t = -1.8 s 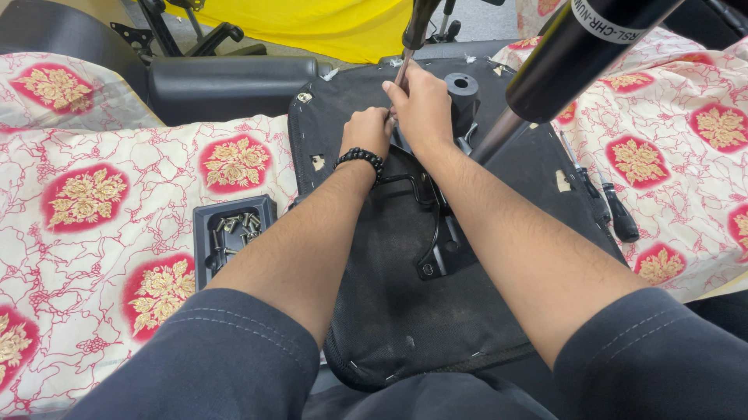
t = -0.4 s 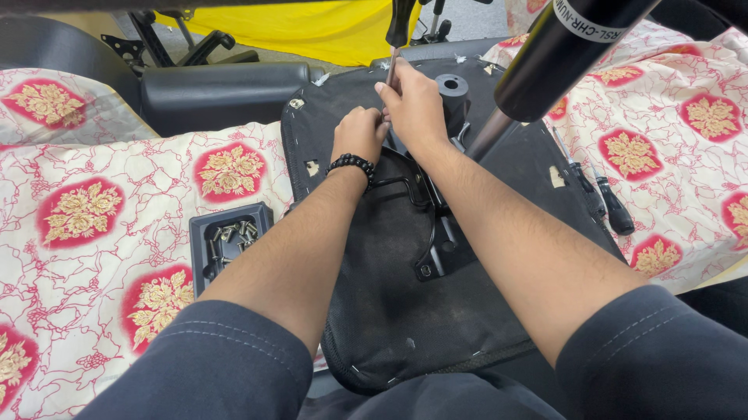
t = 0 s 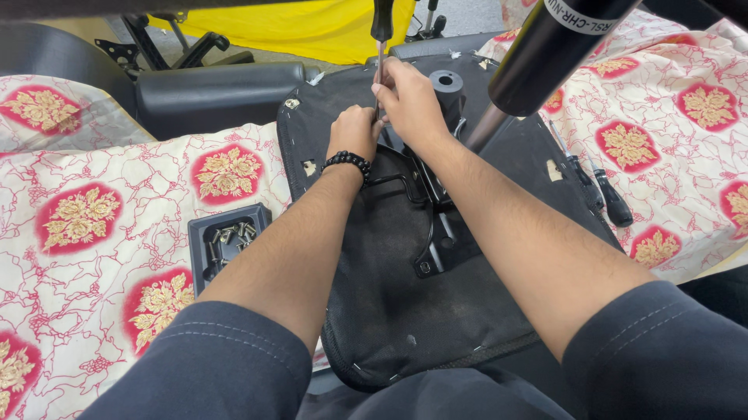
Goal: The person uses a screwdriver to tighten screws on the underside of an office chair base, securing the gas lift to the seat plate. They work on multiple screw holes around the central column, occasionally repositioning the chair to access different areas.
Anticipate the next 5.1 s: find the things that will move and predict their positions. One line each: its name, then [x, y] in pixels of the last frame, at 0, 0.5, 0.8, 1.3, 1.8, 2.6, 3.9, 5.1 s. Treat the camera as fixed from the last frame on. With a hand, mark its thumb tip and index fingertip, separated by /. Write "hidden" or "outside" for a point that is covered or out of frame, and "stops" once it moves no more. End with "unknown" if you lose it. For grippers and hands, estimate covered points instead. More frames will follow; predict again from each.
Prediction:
black-handled screwdriver: [381, 49] [388, 54] [387, 58] [389, 52] [387, 53] [386, 60] [395, 60] [392, 58]
left hand: [380, 123]/[374, 122] [363, 122]/[370, 110] [383, 112]/[381, 108] [381, 112]/[381, 110] [385, 111]/[378, 114] [385, 111]/[382, 109] [384, 116]/[379, 116] [380, 116]/[379, 113]
right hand: [376, 87]/[379, 85] [374, 89]/[385, 87] [374, 86]/[381, 81] [377, 78]/[381, 72] [376, 81]/[382, 79] [372, 79]/[382, 66] stops

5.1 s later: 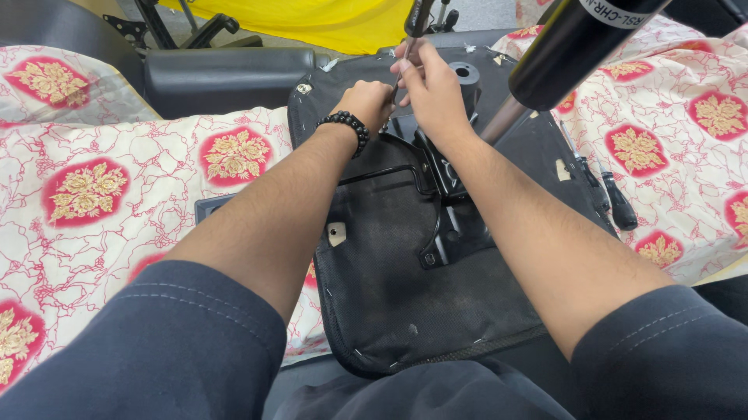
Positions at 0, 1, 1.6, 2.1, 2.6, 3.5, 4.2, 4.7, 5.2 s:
left hand: [392, 105]/[391, 102] [396, 104]/[393, 104] [398, 100]/[396, 99] [399, 96]/[398, 94] [398, 92]/[395, 91] [394, 95]/[389, 91] [390, 108]/[385, 101] [388, 108]/[388, 104] [375, 111]/[384, 110]
right hand: [401, 63]/[398, 53] [401, 66]/[399, 51] [404, 53]/[407, 33] [419, 30]/[419, 10] [417, 39]/[416, 10] [397, 62]/[400, 58] [394, 68]/[391, 57] [392, 71]/[392, 62] [395, 67]/[399, 65]

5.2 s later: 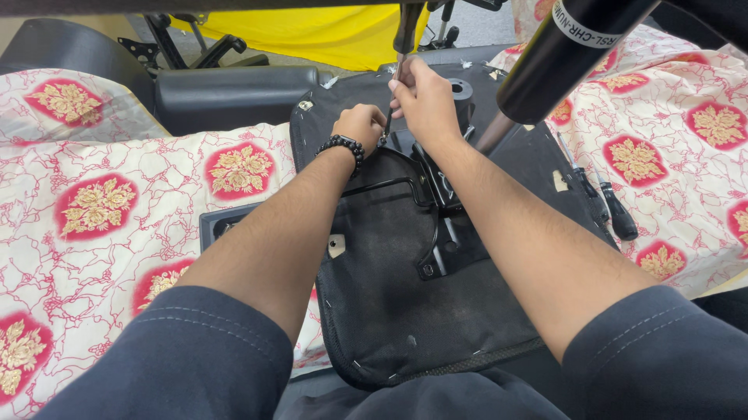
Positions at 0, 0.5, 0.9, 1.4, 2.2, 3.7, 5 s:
left hand: [375, 125]/[384, 123] [388, 136]/[379, 129] [384, 137]/[377, 130] [384, 136]/[382, 129] [392, 118]/[391, 113] [394, 110]/[389, 105] [391, 112]/[389, 106]

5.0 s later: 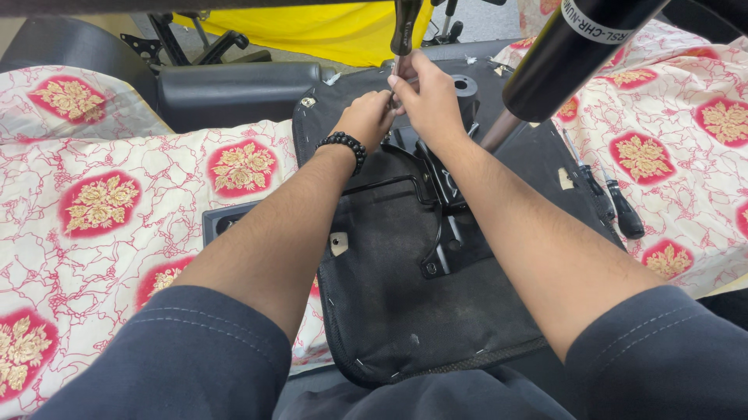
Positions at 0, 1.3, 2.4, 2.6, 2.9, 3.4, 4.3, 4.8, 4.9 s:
left hand: [392, 112]/[390, 105] [395, 117]/[388, 120] [395, 113]/[392, 112] stops
right hand: [391, 77]/[394, 70] [391, 81]/[394, 70] [390, 80]/[399, 66] [394, 76]/[397, 72] [393, 82]/[399, 73] [390, 86]/[399, 86] [389, 78]/[404, 75] [389, 85]/[394, 74] [390, 77]/[401, 65]

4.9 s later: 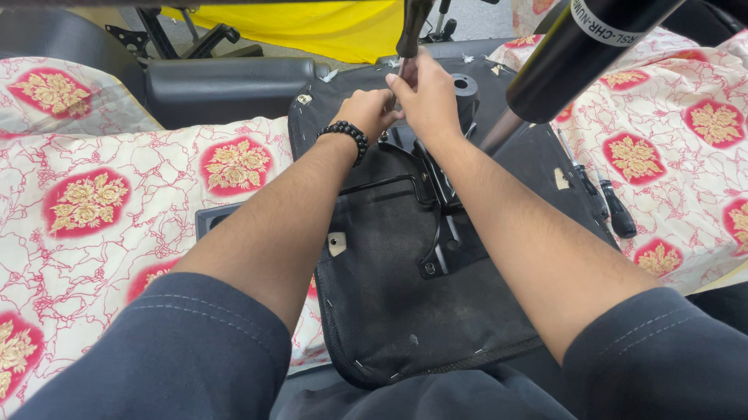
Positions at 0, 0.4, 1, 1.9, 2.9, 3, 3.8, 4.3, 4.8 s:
right hand: [391, 74]/[401, 62] [393, 75]/[399, 64] [392, 81]/[395, 72] [392, 81]/[395, 68] [388, 75]/[398, 60] [389, 74]/[397, 50] [390, 74]/[389, 67] [389, 78]/[387, 71] [391, 80]/[397, 57]

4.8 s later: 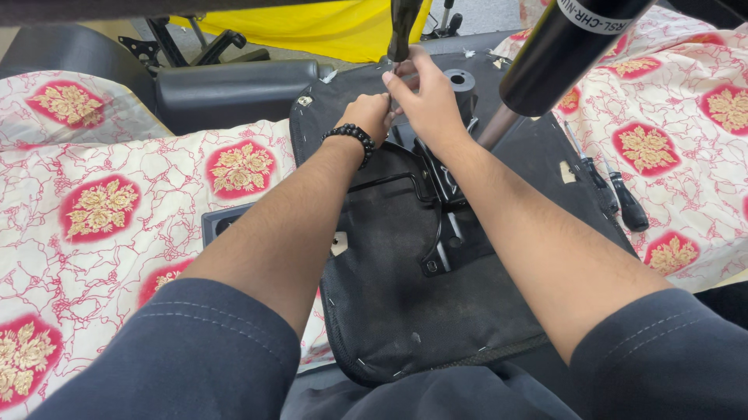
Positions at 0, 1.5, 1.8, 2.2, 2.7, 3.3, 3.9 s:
black-handled screwdriver: [396, 65] [400, 60] [403, 61] [408, 64] [450, 128] [522, 282] [515, 309]
left hand: [391, 114]/[390, 109] [394, 122]/[387, 119] [394, 123]/[388, 120] [388, 128]/[387, 124] [386, 149]/[389, 140] [407, 186]/[400, 161] [461, 229]/[459, 258]
right hand: [388, 78]/[394, 55] [391, 58]/[402, 38] [393, 56]/[409, 43] [399, 59]/[408, 37] [437, 143]/[433, 115] [491, 287]/[495, 281] [484, 313]/[490, 303]

